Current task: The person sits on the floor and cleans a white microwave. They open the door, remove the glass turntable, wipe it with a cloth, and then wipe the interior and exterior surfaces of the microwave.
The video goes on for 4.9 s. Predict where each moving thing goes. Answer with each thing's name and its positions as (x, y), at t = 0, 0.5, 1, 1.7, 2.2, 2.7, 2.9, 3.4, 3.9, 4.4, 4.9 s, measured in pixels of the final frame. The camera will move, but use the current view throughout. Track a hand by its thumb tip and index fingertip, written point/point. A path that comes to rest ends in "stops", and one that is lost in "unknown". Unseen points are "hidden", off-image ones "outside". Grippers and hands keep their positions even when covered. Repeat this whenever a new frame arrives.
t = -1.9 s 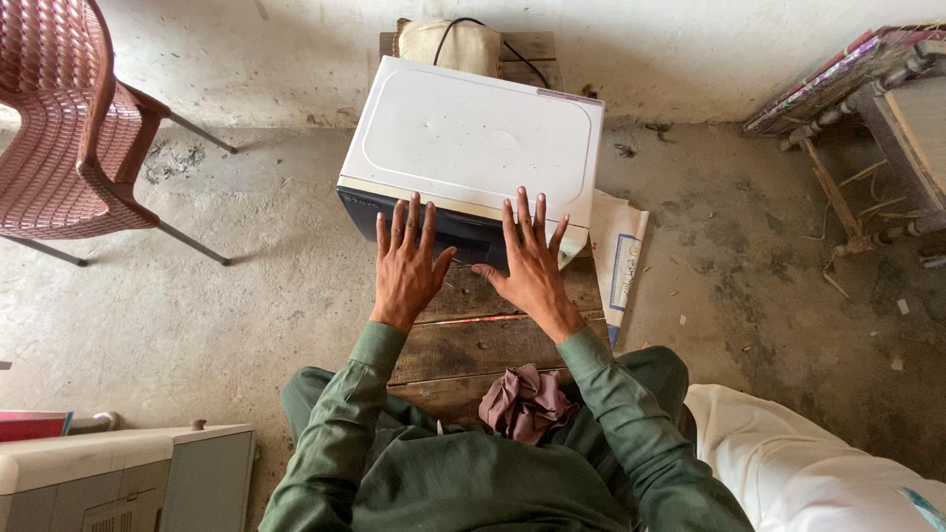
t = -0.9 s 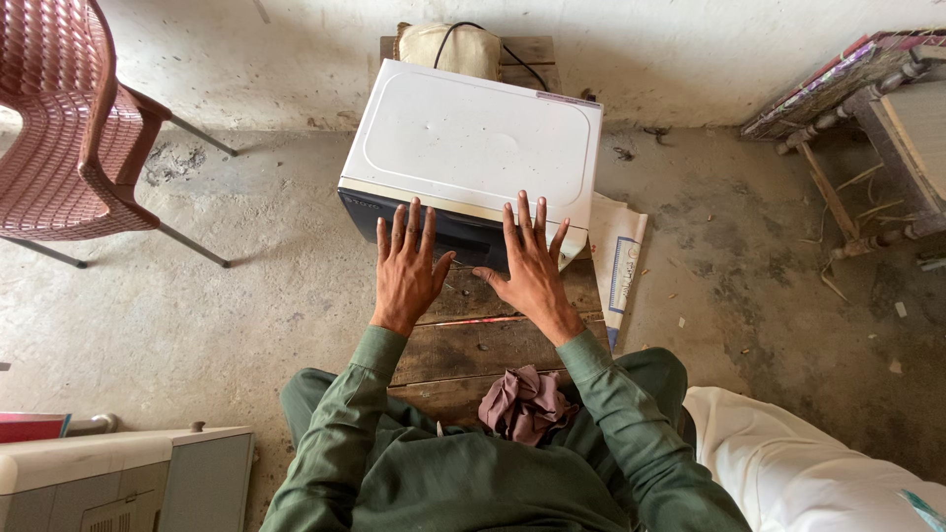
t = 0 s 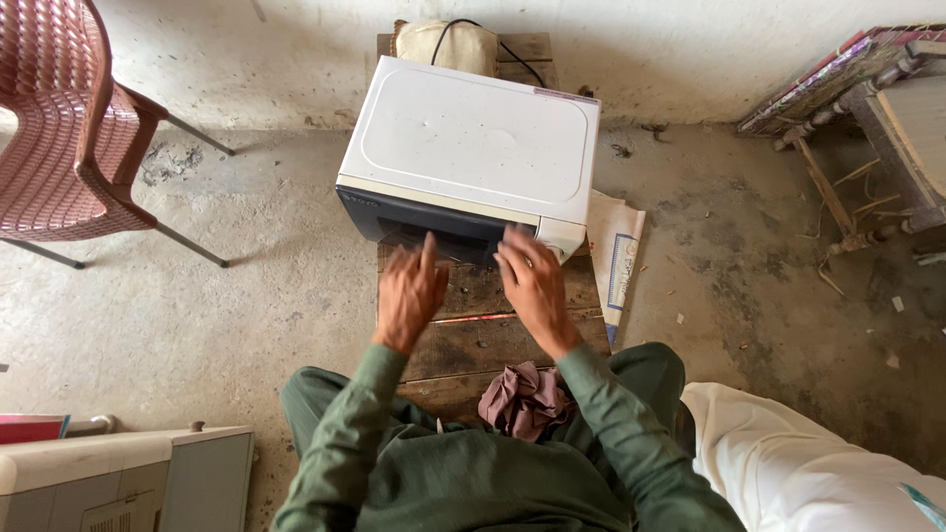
mauve cloth: (525, 400) (523, 394) (514, 390) (344, 166) (420, 163) (667, 284) (623, 290) (555, 311) (536, 287) (529, 282) (540, 279)
left hand: (446, 261)/(430, 233) (522, 383)/(502, 350) (518, 399)/(506, 352) (330, 167)/(335, 155) (428, 172)/(420, 169) (652, 290)/(680, 272) (603, 306)/(622, 277) (519, 285)/(520, 270) (454, 221)/(419, 212) (335, 184)/(324, 185) (385, 197)/(329, 194)
right hand: (494, 256)/(499, 245) (529, 366)/(544, 336) (518, 384)/(521, 375) (511, 323)/(498, 329) (527, 322)/(513, 330) (559, 324)/(543, 321) (606, 315)/(587, 302) (555, 312)/(555, 309) (528, 269)/(552, 261) (531, 265)/(554, 250) (538, 263)/(558, 249)

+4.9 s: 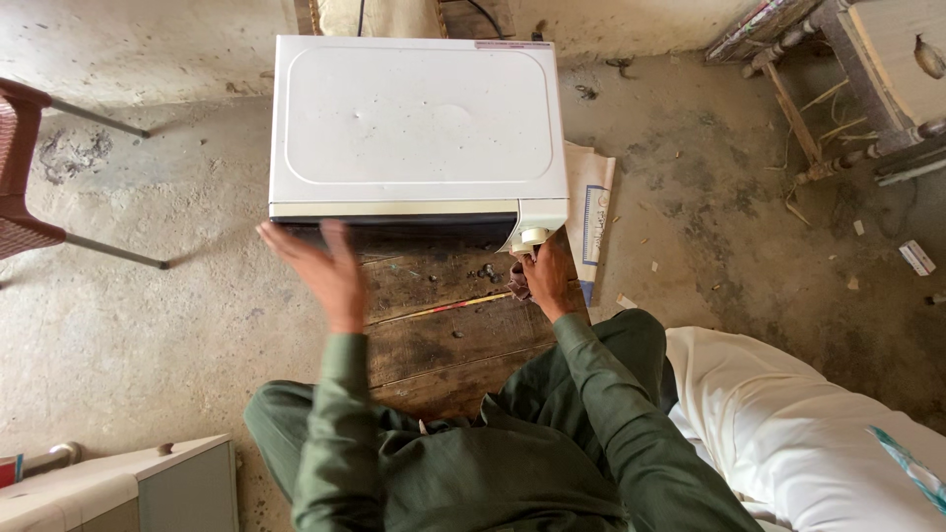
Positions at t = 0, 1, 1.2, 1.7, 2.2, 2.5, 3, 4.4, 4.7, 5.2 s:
black microwave door with cream edge: (395, 228) (395, 228) (395, 228) (395, 228) (395, 228) (395, 228) (388, 247) (313, 314) (313, 322) (314, 326)
mauve cloth: (520, 281) (521, 293) (520, 289) (516, 281) (512, 282) (516, 281) (521, 292) (346, 356) (417, 335) (457, 320)
left hand: (329, 221)/(259, 220) (534, 247)/(510, 206) (538, 248)/(512, 208) (511, 240)/(510, 200) (509, 244)/(508, 202) (502, 244)/(512, 206) (499, 283)/(510, 236) (381, 436)/(377, 418) (372, 428)/(371, 411) (410, 386)/(403, 362)
right hand: (515, 253)/(536, 236) (522, 252)/(536, 240) (521, 252)/(540, 234) (510, 255)/(532, 238) (520, 247)/(528, 245) (518, 244)/(528, 246) (518, 260)/(539, 239) (336, 367)/(332, 346) (413, 335)/(408, 313) (455, 342)/(453, 304)

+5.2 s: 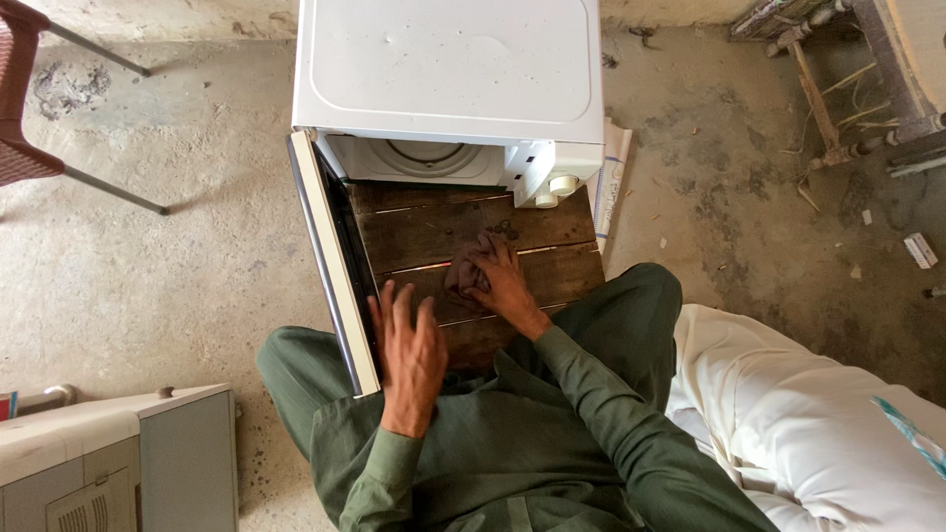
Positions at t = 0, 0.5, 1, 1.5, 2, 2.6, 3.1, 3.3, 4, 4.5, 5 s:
mauve cloth: (471, 272) (474, 274) (472, 269) (468, 272) (472, 266) (516, 275) (536, 298) (533, 300) (531, 299) (528, 275) (525, 269)
round glass turntable plate: (426, 155) (426, 155) (426, 155) (427, 164) (423, 160) (447, 224) (468, 263) stops
left hand: (430, 323)/(425, 299) (421, 301)/(416, 283) (411, 173)/(382, 161) (391, 148)/(382, 156) (406, 161)/(404, 160) (432, 267)/(429, 260) (446, 305)/(447, 303) (446, 308)/(447, 306) (448, 305)/(448, 315) (460, 274)/(448, 289) (460, 173)/(442, 150)
right hand: (468, 294)/(468, 256) (468, 281)/(480, 244) (461, 271)/(474, 236) (459, 270)/(473, 235) (460, 269)/(473, 235) (517, 260)/(515, 248) (526, 274)/(524, 258) (524, 276)/(522, 262) (518, 275)/(522, 262) (522, 250)/(529, 240) (520, 245)/(522, 236)

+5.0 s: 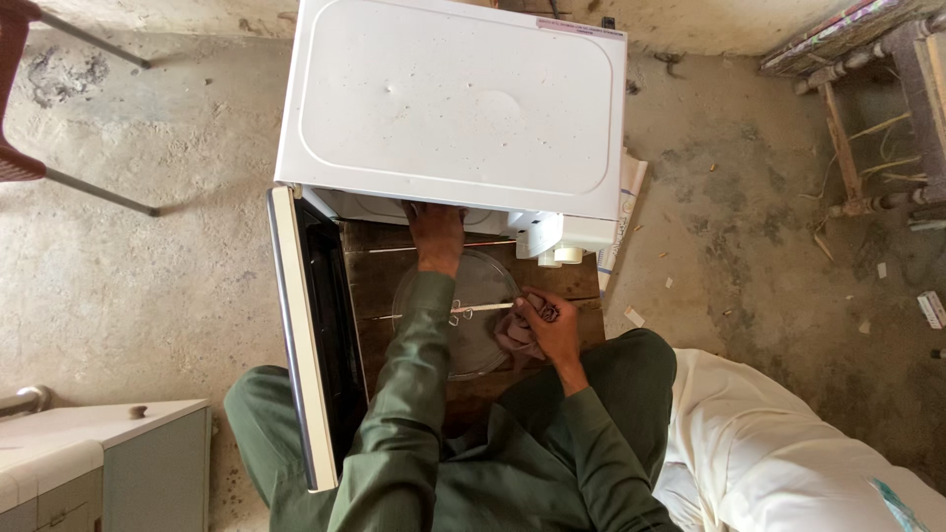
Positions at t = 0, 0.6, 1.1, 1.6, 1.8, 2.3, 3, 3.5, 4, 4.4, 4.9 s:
mauve cloth: (522, 328) (520, 331) (516, 313) (491, 318) (488, 319) (505, 323) (466, 325) (480, 312) (475, 323) (470, 320) (505, 292)
turntable roller ring: (435, 207) (426, 217) (456, 371) (452, 389) (447, 386) (456, 413) (448, 394) (448, 379) (438, 376) (447, 385) (441, 367)
left hand: (462, 211)/(446, 185) (451, 233)/(449, 217) (466, 337)/(471, 315) (470, 423)/(487, 395) (456, 426)/(481, 405) (467, 436)/(481, 411) (419, 348)/(429, 371) (414, 342)/(428, 367) (388, 352)/(412, 367) (428, 345)/(436, 369) (387, 346)/(410, 362)
right hand: (519, 302)/(522, 290) (521, 307)/(520, 295) (547, 311)/(511, 302) (507, 302)/(491, 305) (506, 308)/(493, 309) (509, 317)/(498, 307) (477, 329)/(480, 309) (491, 319)/(491, 302) (480, 309)/(478, 306) (494, 322)/(488, 294) (514, 296)/(503, 291)

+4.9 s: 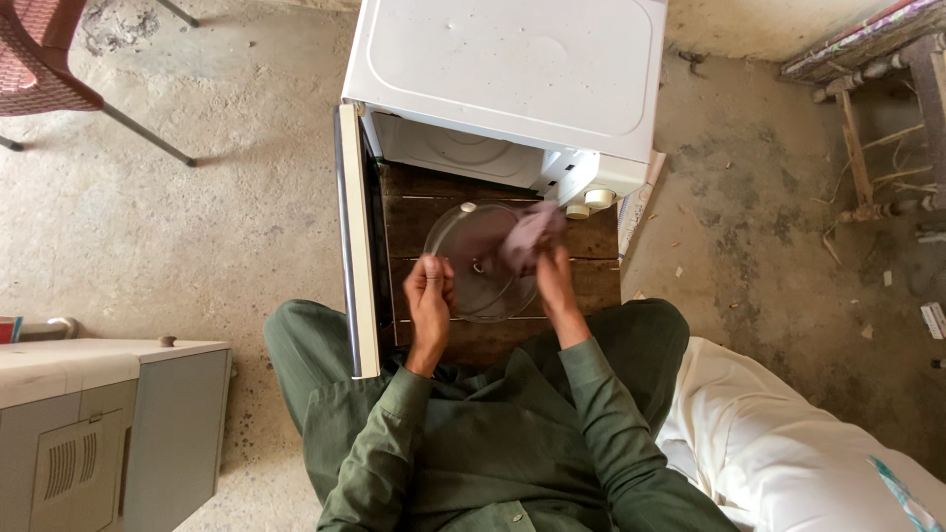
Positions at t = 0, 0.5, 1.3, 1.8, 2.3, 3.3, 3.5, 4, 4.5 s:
mauve cloth: (531, 238) (492, 294) (510, 271) (506, 276) (533, 250) (507, 272) (500, 280) (495, 283) (528, 252)
turntable roller ring: (485, 262) (468, 225) (476, 224) (477, 229) (487, 256) (471, 223) (470, 227) (468, 228) (477, 233)
left hand: (428, 258)/(447, 278) (436, 260)/(457, 266) (420, 255)/(445, 266) (424, 260)/(448, 270) (424, 234)/(448, 257) (412, 263)/(446, 280) stops
right hand: (540, 241)/(529, 239) (496, 284)/(494, 279) (514, 265)/(503, 267) (511, 272)/(503, 268) (546, 239)/(536, 244) (507, 270)/(491, 262) (505, 275)/(501, 271) (493, 285)/(491, 275) (534, 245)/(515, 241)

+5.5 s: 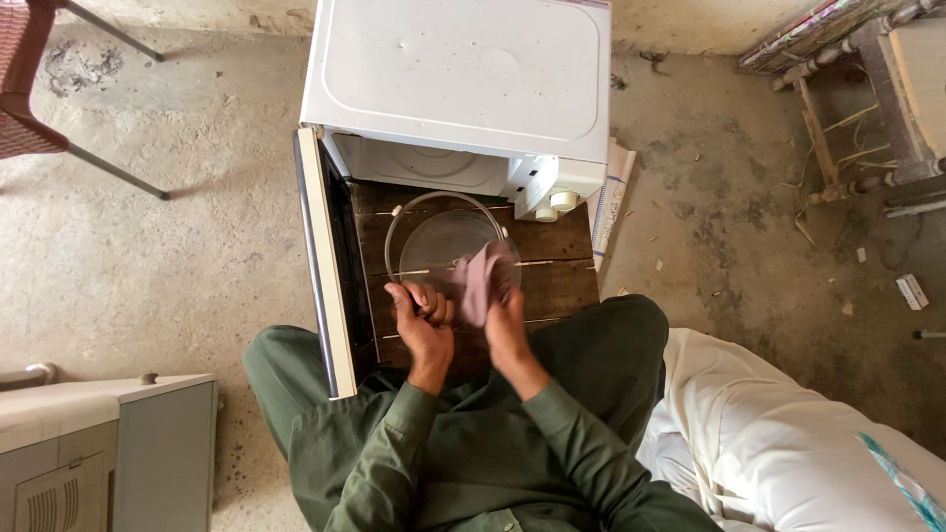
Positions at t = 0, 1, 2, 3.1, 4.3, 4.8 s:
mauve cloth: (485, 281) (501, 268) (505, 253) (479, 280) (493, 275) (476, 289)
turntable roller ring: (445, 247) (456, 262) (469, 271) (452, 227) stops
left hand: (384, 287)/(418, 303) (388, 248)/(407, 272) (409, 255)/(425, 280) (395, 278)/(421, 284) (378, 259)/(411, 274) (382, 258)/(410, 280)
right hand: (483, 275)/(472, 277) (501, 271)/(493, 265) (507, 257)/(503, 250) (478, 273)/(470, 265) (503, 276)/(496, 271) (482, 294)/(477, 278)

